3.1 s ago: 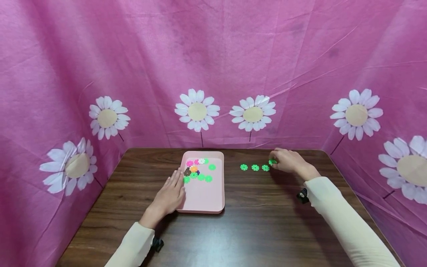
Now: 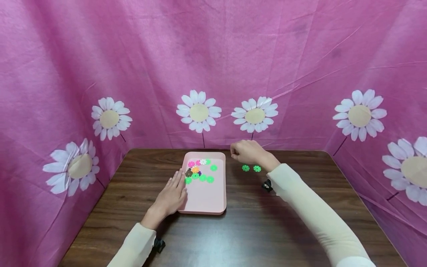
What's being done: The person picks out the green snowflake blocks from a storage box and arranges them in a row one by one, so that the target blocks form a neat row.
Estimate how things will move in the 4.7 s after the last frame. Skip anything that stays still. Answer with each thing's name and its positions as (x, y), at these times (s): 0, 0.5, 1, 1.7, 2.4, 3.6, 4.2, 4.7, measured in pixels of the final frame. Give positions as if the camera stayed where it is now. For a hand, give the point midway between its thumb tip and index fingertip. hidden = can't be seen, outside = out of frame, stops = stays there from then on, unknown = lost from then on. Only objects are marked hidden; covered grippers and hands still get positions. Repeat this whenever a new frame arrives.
green snowflake block: (208, 162) (208, 162) (208, 162) (207, 162) (208, 163) (208, 159) (219, 153) (238, 151)
right hand: (238, 156) (221, 153) (210, 156) (213, 165) (213, 168) (211, 162) (223, 154) (242, 153)

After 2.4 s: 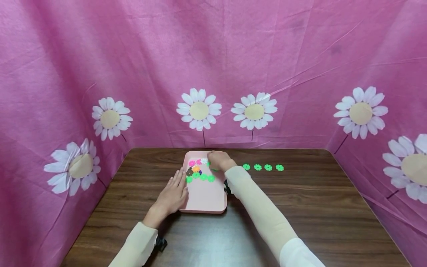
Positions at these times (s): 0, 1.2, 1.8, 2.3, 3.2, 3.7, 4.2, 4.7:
green snowflake block: (208, 162) (208, 158) (220, 152) (238, 150) (273, 155) (284, 161) (291, 166) (291, 168)
right hand: (214, 166) (212, 161) (223, 153) (242, 151) (278, 156) (288, 163) (296, 168) (297, 169)

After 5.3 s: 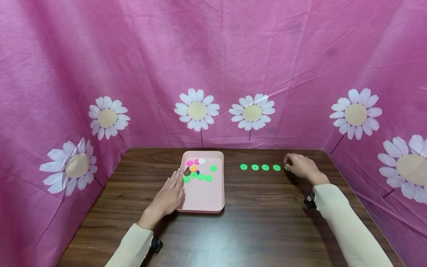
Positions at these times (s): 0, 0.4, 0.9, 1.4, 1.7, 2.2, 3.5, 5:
right hand: (291, 166) (279, 161) (251, 161) (218, 167) (208, 166) (211, 166) (216, 167) (215, 169)

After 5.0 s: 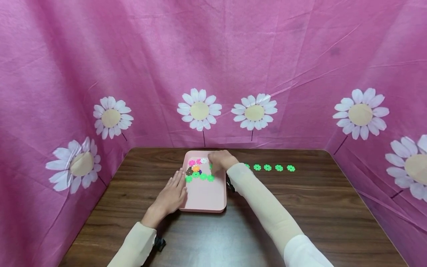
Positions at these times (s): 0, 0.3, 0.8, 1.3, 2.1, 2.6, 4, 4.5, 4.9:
green snowflake block: (211, 167) (211, 163) (217, 158) (230, 159) (245, 169) (248, 176) (247, 183) stops
right hand: (217, 169) (215, 164) (221, 161) (234, 161) (250, 172) (253, 179) (252, 184) (238, 174) (221, 171)

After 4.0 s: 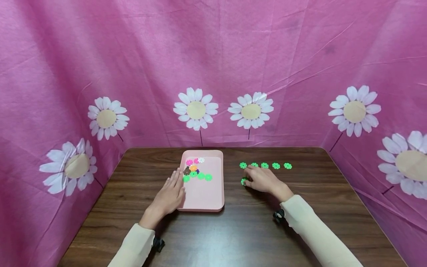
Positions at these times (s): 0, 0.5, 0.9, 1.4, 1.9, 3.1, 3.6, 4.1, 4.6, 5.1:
green snowflake block: (193, 174) (193, 174) (193, 174) (193, 174) (194, 175) (194, 176) (195, 176) (202, 170) (215, 164) (230, 162)
right hand: (249, 183) (236, 172) (219, 170) (201, 173) (198, 178) (200, 178) (200, 178) (204, 174) (216, 168) (234, 165)

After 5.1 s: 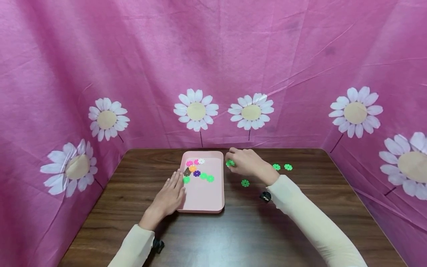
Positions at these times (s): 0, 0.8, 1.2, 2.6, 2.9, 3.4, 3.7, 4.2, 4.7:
green snowflake block: (230, 163) (252, 169) (257, 175) (257, 183) stops
right hand: (234, 166) (256, 171) (261, 178) (257, 180) (247, 174) (226, 168) (217, 170) (208, 172) (206, 178)

